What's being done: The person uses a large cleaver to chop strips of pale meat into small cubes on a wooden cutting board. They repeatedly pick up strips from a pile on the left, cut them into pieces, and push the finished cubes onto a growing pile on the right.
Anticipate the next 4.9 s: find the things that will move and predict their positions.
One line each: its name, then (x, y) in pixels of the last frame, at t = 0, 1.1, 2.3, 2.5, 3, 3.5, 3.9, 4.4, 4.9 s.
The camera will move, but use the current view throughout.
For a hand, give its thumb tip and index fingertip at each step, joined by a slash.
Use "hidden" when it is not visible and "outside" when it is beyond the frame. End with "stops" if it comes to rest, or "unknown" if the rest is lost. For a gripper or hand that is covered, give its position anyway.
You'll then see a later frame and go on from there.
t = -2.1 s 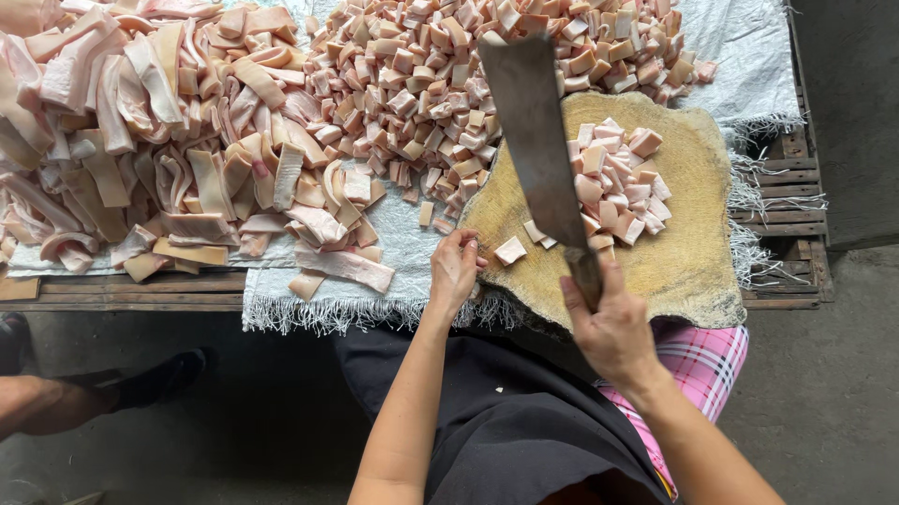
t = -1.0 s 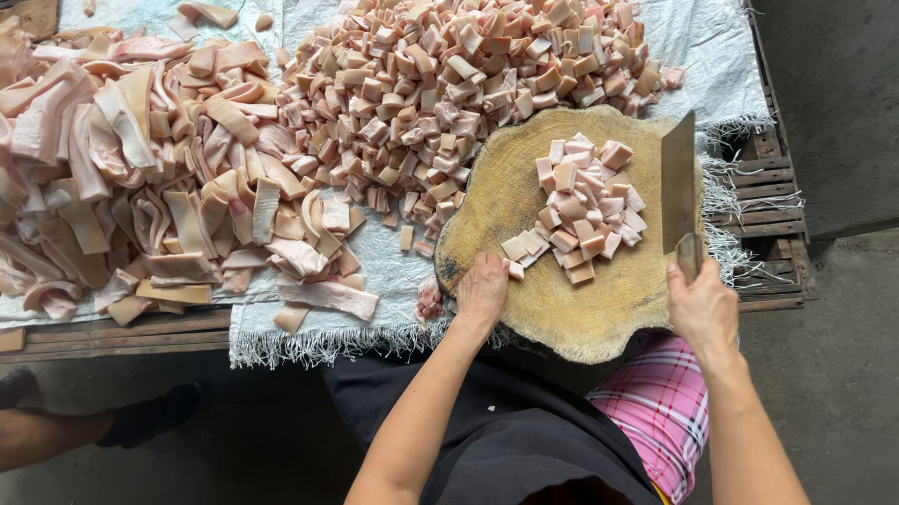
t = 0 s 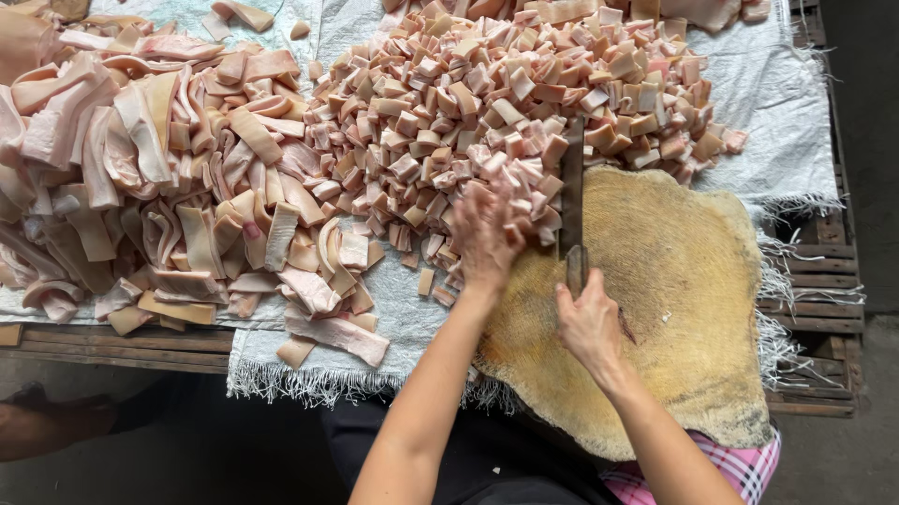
large cleaver: (573, 199) (630, 248) (636, 272) (622, 289) (623, 270) (623, 278) (664, 302) (618, 266) (542, 268)
handful of meat strips: (326, 267) (326, 267) (326, 267) (323, 276) (355, 289) (368, 290) (368, 290) (368, 290) hidden
handful of meat strips: hidden hidden hidden hidden hidden (275, 210) (294, 199) (293, 219) (327, 254)
left hand: (512, 214)/(504, 182) (485, 153)/(457, 111) (300, 234)/(264, 213) (330, 246)/(280, 229) (375, 269)/(342, 267) (311, 245)/(278, 221) (315, 187)/(255, 151) (311, 219)/(274, 201) (329, 275)/(306, 258)
right hand: (562, 285)/(578, 286) (631, 330)/(653, 335) (647, 369)/(665, 371) (633, 379)/(657, 377) (632, 360)/(659, 351) (634, 365)/(659, 368) (665, 382)/(694, 378) (627, 359)/(646, 360) (567, 350)/(592, 336)

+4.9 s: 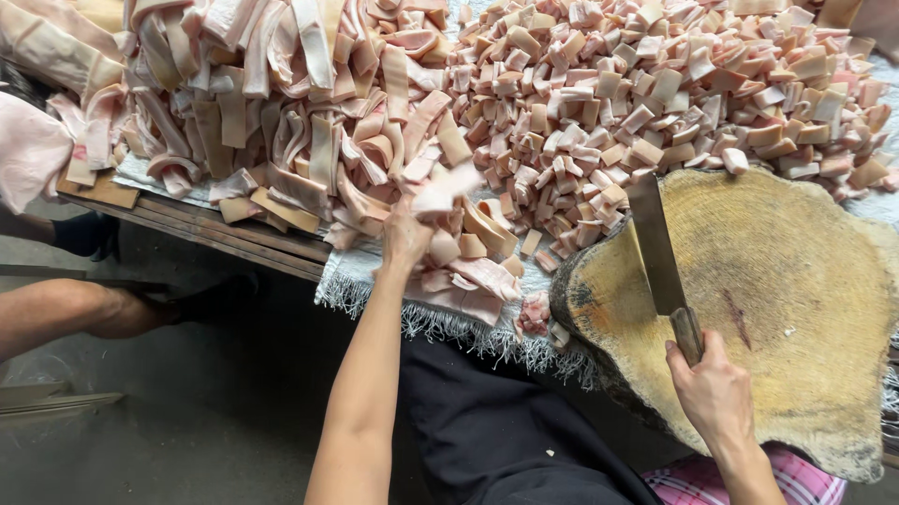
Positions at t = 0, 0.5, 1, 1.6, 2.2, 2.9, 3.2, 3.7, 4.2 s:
large cleaver: (660, 260) (655, 262) (669, 284) (660, 270) (658, 259) (673, 284) (680, 291) (668, 262) (664, 256)
handful of meat strips: (435, 199) (480, 228) (491, 238) (491, 238) hidden hidden hidden hidden hidden
handful of meat strips: hidden (433, 143) (442, 128) (431, 157) (494, 222) (494, 243) (494, 243) (494, 243) hidden
handful of meat strips: hidden hidden hidden hidden hidden (362, 158) (368, 148) (392, 164) (488, 215)
left hand: (438, 219)/(417, 198) (528, 287)/(526, 234) (471, 138)/(422, 107) (421, 162)/(416, 148) (523, 266)/(510, 199) (408, 160)/(350, 127) (396, 151)/(360, 136) (405, 191)/(398, 173) (480, 251)/(479, 204)
right hand: (671, 345)/(697, 339) (669, 346)/(696, 338) (673, 370)/(698, 364) (669, 352)/(694, 347) (672, 343)/(698, 336) (683, 367)/(710, 361) (688, 376)/(715, 368) (673, 347)/(702, 339) (675, 342)/(700, 333)

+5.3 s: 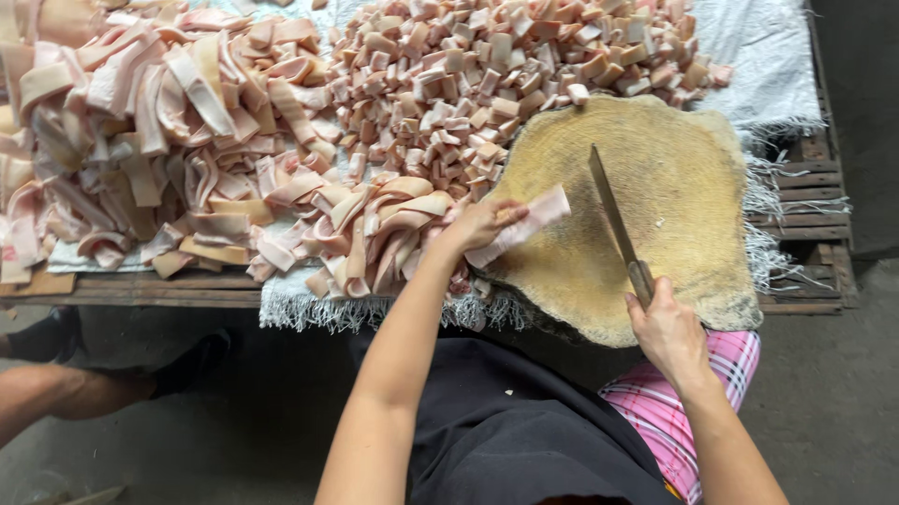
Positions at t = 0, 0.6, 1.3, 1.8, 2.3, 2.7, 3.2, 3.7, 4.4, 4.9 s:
large cleaver: (617, 217) (580, 217) (534, 190) (563, 133) (545, 168) (523, 215) (515, 221) (591, 132) (552, 156) (538, 148)
pale meat strip: (520, 226) (507, 247) (495, 248) (493, 249) (490, 249) (494, 250) (495, 251) (507, 246) (510, 247) (506, 237)
left hand: (527, 215)/(521, 207) (469, 253)/(460, 247) (458, 260)/(454, 255) (464, 256)/(460, 251) (467, 253)/(461, 248) (472, 253)/(467, 247) (481, 249)/(475, 243) (495, 245)/(488, 236) (498, 245)/(490, 237) (503, 241)/(502, 231)
right hand: (627, 295)/(653, 292) (603, 297)/(614, 293) (556, 272)/(578, 267) (582, 258)/(596, 261) (580, 263)/(594, 260) (554, 280)/(571, 278) (548, 284)/(566, 281) (589, 260)/(606, 256) (562, 276)/(577, 277) (577, 269)/(592, 264)

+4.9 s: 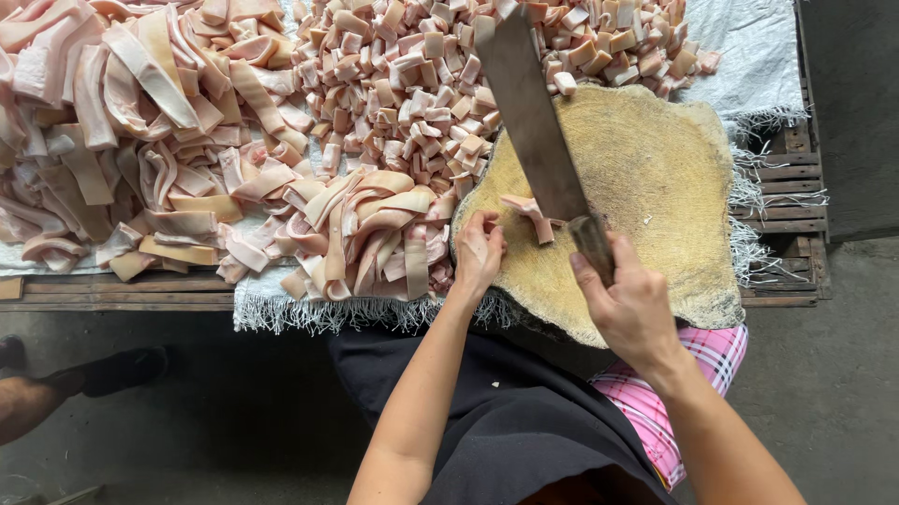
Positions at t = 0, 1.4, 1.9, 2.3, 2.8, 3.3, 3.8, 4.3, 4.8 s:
large cleaver: (539, 133) (540, 225) (497, 222) (522, 189) (518, 211) (604, 202) (523, 211) (600, 212) (573, 199)
pale meat strip: (500, 224) (512, 246) (506, 241) (486, 249) (496, 244) (515, 246) hidden hidden hidden
pale meat strip: hidden hidden hidden hidden hidden hidden hidden (383, 181) (505, 204)
left hand: (497, 229)/(496, 218) (501, 245)/(491, 232) (497, 250)/(487, 238) (480, 242)/(480, 232) (488, 240)/(482, 227) (513, 236)/(505, 225) (381, 219)/(373, 196) (385, 176)/(394, 167) (481, 204)/(477, 199)
right hand: (579, 261)/(594, 255) (566, 308)/(580, 299) (537, 294)/(556, 285) (554, 277)/(565, 274) (541, 284)/(564, 280) (621, 257)/(614, 266) (561, 290)/(571, 287) (610, 279)/(626, 282) (588, 273)/(613, 271)

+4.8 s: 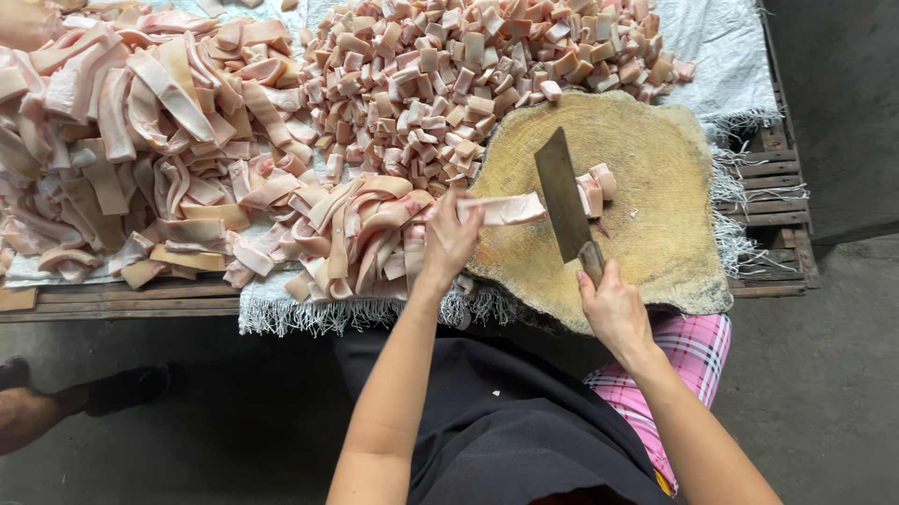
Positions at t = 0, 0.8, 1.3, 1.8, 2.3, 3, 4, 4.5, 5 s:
large cleaver: (566, 205) (515, 206) (532, 151) (555, 130) (540, 161) (528, 153) (539, 218) (593, 208) (571, 172)
pale meat strip: (501, 209) (494, 241) (501, 238) (500, 238) (500, 236) (496, 242) hidden hidden hidden
pale meat strip: (414, 261) (414, 261) (414, 261) (414, 261) (414, 261) (414, 261) (421, 255) (527, 225) (518, 241)
left hand: (479, 208)/(474, 205) (464, 247)/(460, 245) (478, 245)/(475, 245) (482, 240)/(480, 236) (486, 239)/(484, 235) (483, 235)/(481, 227) (429, 270)/(416, 262) (501, 250)/(504, 221) (479, 257)/(474, 246)
right hand: (581, 274)/(605, 273) (546, 271)/(565, 262) (554, 260)/(570, 257) (572, 251)/(584, 249) (570, 267)/(585, 262) (554, 271)/(570, 270) (574, 283)/(593, 279) (608, 276)/(629, 278) (602, 274)/(619, 274)

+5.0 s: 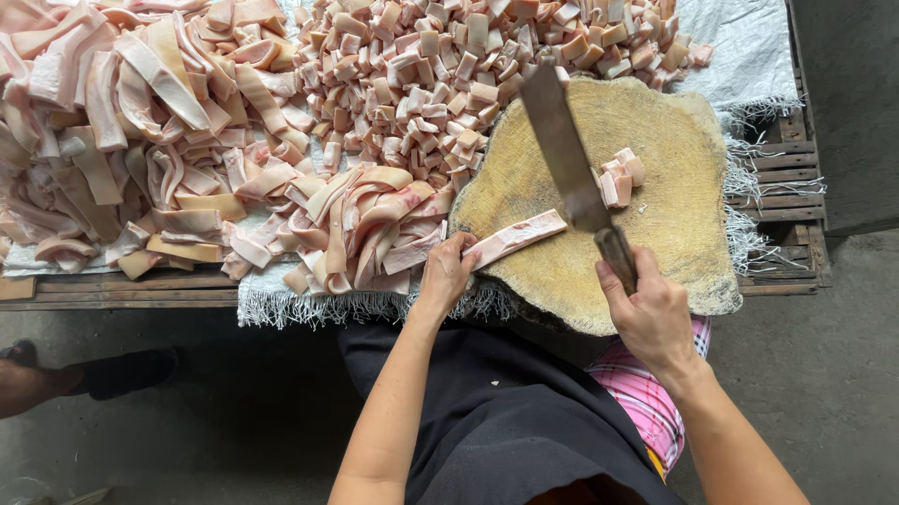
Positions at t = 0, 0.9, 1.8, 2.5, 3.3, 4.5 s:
large cleaver: (570, 163) (603, 145) (559, 196) (553, 137) (530, 210) (524, 212)
pale meat strip: (514, 238) (511, 237) (522, 227) (502, 237) (496, 246) (511, 243)
left hand: (476, 251)/(471, 240) (469, 249)/(468, 240) (504, 245)/(486, 234) (467, 248)/(464, 239) (471, 252)/(468, 242) (497, 238)/(495, 231)
right hand: (603, 271)/(621, 269) (621, 248)/(634, 253) (585, 266)/(604, 264) (577, 259)/(593, 256) (564, 282)/(585, 277) (560, 284)/(578, 280)

